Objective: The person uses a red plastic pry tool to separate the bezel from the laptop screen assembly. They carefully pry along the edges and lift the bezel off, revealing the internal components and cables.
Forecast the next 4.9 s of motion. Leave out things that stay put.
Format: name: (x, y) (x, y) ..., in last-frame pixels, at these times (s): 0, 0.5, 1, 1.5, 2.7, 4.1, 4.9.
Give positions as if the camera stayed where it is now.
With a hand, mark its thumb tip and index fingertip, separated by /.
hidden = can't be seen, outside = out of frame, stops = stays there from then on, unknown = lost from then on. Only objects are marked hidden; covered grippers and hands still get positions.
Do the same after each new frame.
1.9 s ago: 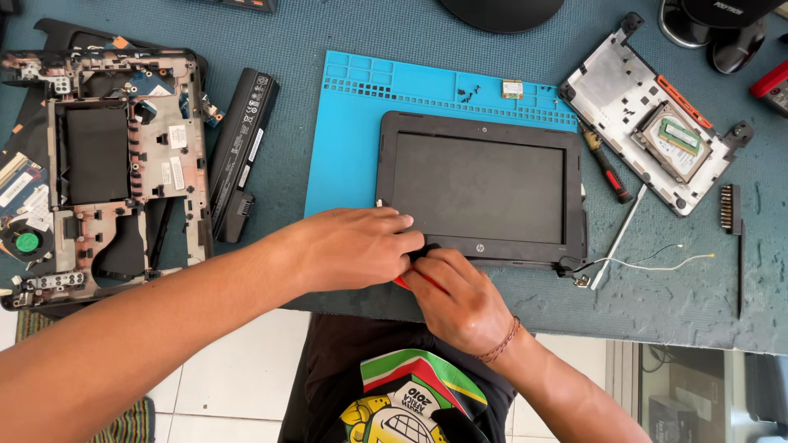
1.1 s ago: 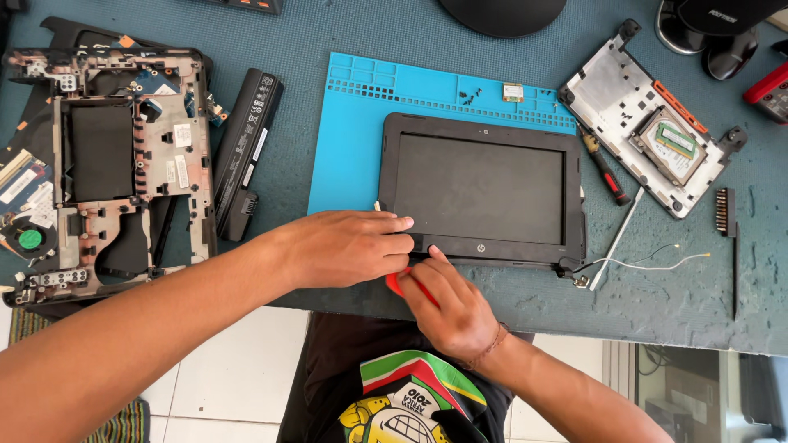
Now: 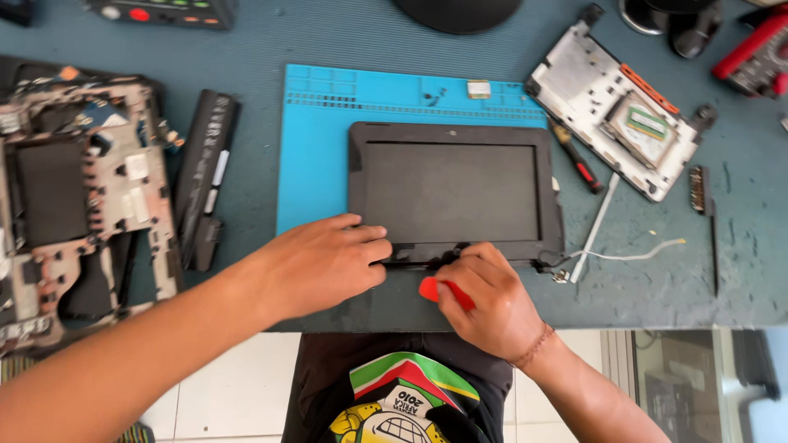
black HP screen bezel: (452, 193) (457, 196) (447, 201) (440, 197) stops
laptop screen panel with lid, hinges and cables: (452, 193) (457, 196) (447, 201) (440, 197) stops
small knife with black handle: hidden (551, 220) (550, 212) (609, 203) (400, 267) (359, 290) (381, 273)
left hand: (368, 270)/(366, 269) (505, 270)/(496, 272) (472, 264)/(518, 260) (500, 254)/(515, 256) (329, 285)/(357, 274) (342, 266)/(353, 272) (342, 270)/(354, 270)
right hand: (439, 281)/(435, 279) (565, 218)/(573, 199) (556, 230)/(558, 227) (607, 222)/(616, 216) (399, 280)/(395, 242) (383, 289)/(376, 272) (381, 281)/(390, 278)

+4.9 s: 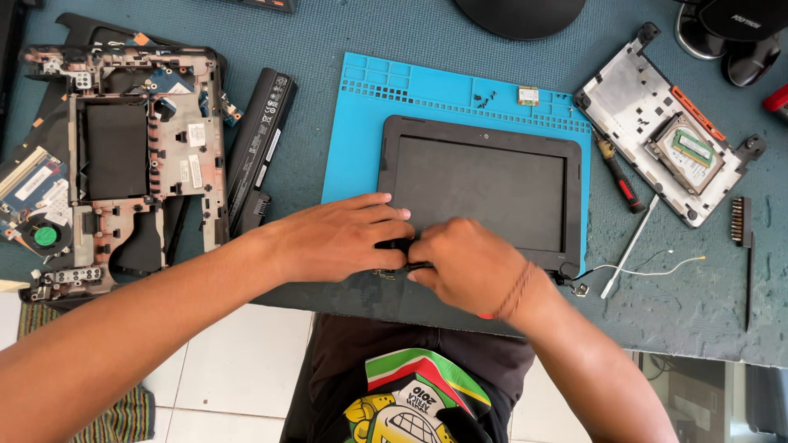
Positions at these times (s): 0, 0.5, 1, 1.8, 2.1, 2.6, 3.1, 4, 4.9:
small knife with black handle: (416, 265) (399, 272) (418, 269) (416, 265) (416, 265) (417, 267) (501, 259) (627, 248) (627, 248)
left hand: (380, 257)/(392, 259) (362, 255)/(395, 264) (379, 270)/(416, 245) (381, 272)/(421, 245) (381, 271)/(420, 245) (382, 269)/(420, 243) (388, 266)/(416, 241) (355, 213)/(367, 197) (358, 229)/(371, 197)
right hand: (415, 273)/(424, 271) (433, 285)/(411, 259) (433, 280)/(420, 271) (435, 272)/(421, 263) (430, 274)/(420, 261) (427, 273)/(421, 258) (489, 254)/(480, 244) (467, 235)/(473, 195) (415, 264)/(412, 235)

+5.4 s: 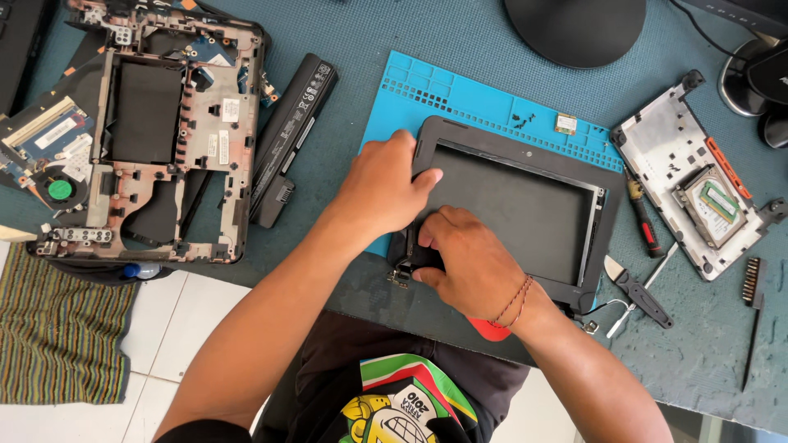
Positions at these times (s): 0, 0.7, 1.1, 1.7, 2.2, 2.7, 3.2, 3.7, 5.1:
black HP screen bezel: (507, 215) (512, 217) (579, 259) (648, 298) (704, 286) (634, 258) (636, 278) (622, 282) (628, 303)
laptop screen panel with lid, hinges and cables: (507, 218) (512, 220) (566, 257) (628, 295) (679, 277) (628, 262) (635, 281) (621, 285) (626, 305)
small knife with black handle: (638, 292) (638, 292) (638, 292) (638, 292) (638, 292) (638, 292) (638, 292) (638, 292) outside
left hand: (431, 174)/(407, 162) (405, 213)/(413, 201) (495, 337)/(524, 288) (647, 408)/(632, 399) (713, 383)/(709, 397) (613, 365)/(596, 330) (566, 345)/(528, 327) (539, 343)/(480, 331) (570, 355)/(515, 353)
right hand: (424, 275)/(426, 246) (432, 285)/(435, 257) (520, 356)/(536, 327) (626, 404)/(640, 371) (645, 400)/(689, 354) (613, 369)/(629, 321) (591, 353)/(591, 320) (586, 347)/(603, 328) (662, 421)/outside

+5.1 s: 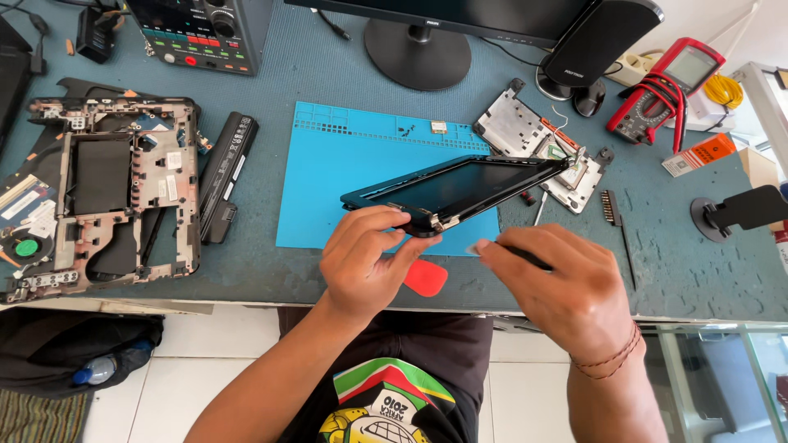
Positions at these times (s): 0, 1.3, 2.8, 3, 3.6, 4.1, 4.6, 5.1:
black HP screen bezel: (456, 191) (457, 192) (469, 181) (472, 176) (465, 193) (468, 193) stops
laptop screen panel with lid, hinges and cables: (456, 192) (458, 192) (470, 181) (473, 176) (466, 193) (469, 194) stops
small knife with black handle: (517, 255) (501, 255) (479, 250) (480, 253) (470, 269) (476, 276) (471, 271) (508, 273)
left hand: (439, 240)/(400, 244) (454, 245)/(418, 251) (466, 236)/(464, 219) (462, 241)/(460, 223) (453, 268)/(435, 249) (456, 274)/(436, 242) (466, 256)/(422, 233) (467, 288)/(427, 232)
right hand: (486, 244)/(488, 260) (499, 246)/(470, 249) (476, 257)/(490, 293) (474, 257)/(488, 292) (467, 272)/(489, 292) (466, 277)/(487, 298) (456, 271)/(473, 293) (476, 270)/(489, 265)

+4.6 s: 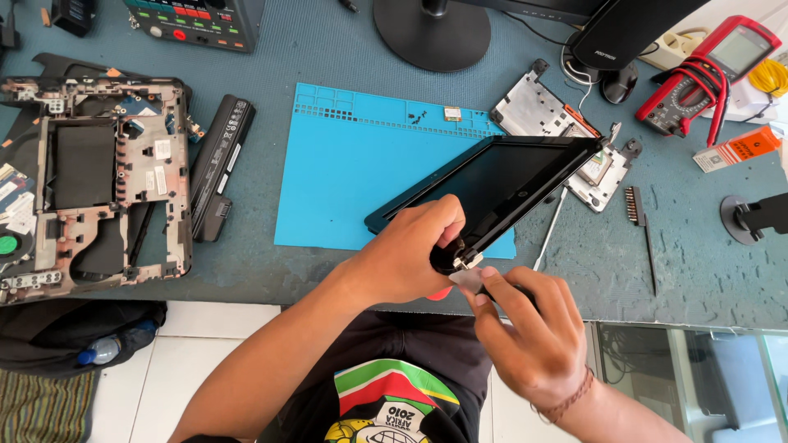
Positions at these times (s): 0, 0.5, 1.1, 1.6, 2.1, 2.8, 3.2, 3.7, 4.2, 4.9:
black HP screen bezel: (495, 191) (496, 193) (492, 201) (483, 206) (451, 201) (426, 191) (423, 190) (424, 198) stops
laptop screen panel with lid, hinges and cables: (495, 191) (497, 192) (495, 199) (485, 203) (454, 198) (426, 191) (424, 176) (428, 186) (430, 193) (430, 193)
small knife with black handle: (492, 288) (534, 291) (513, 260) (582, 280) (573, 219) (577, 238) (579, 251) stops
left hand: (486, 268)/(438, 241) (486, 303)/(443, 240) (475, 322)/(447, 250) (451, 289)/(436, 258) (391, 254)/(392, 255) (339, 286)/(356, 237) (347, 280)/(347, 227) (358, 266)/(339, 180) (352, 268)/(339, 213) (345, 256)/(337, 235)
right hand: (476, 288)/(495, 313) (498, 285)/(513, 281) (508, 273)/(504, 276) (558, 268)/(554, 269) (576, 212)/(575, 213) (517, 192)/(528, 180) (494, 202)/(511, 193) (500, 207)/(513, 196) (499, 209)/(512, 200) (502, 212)/(514, 205)

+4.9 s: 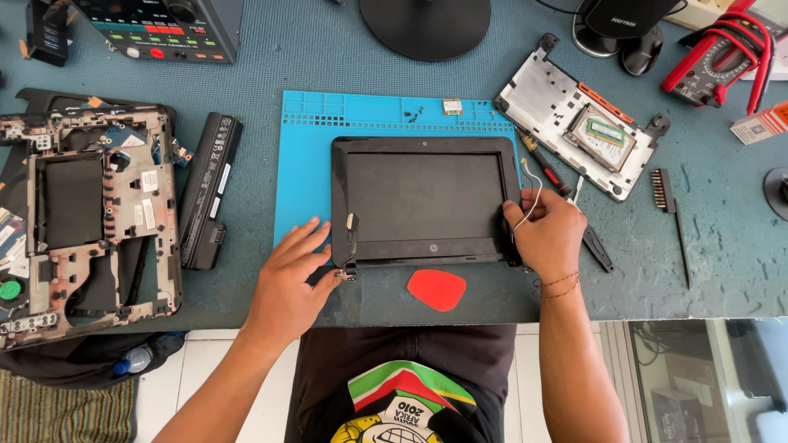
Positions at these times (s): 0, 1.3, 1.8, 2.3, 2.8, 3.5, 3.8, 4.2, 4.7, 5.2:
black HP screen bezel: (426, 199) (426, 202) (427, 203) (428, 198) (428, 193) (437, 175) (438, 178) (447, 173) (443, 170) (443, 167)
left hand: (343, 272)/(333, 251) (336, 273)/(335, 261) (362, 289)/(334, 252) (366, 275)/(334, 243) (348, 271)/(333, 244) (338, 239)/(334, 237) (339, 241)/(336, 235) (346, 267)/(344, 259) (355, 289)/(344, 272) (349, 283)/(341, 273)
right hand: (510, 209)/(522, 201) (508, 210)/(524, 203) (508, 209)/(521, 207) (508, 211)/(525, 202) (510, 206)/(527, 194) (525, 202)/(537, 179) (527, 204)/(540, 181) (537, 197)/(546, 180) (534, 196)/(541, 179) (533, 193)/(540, 177)

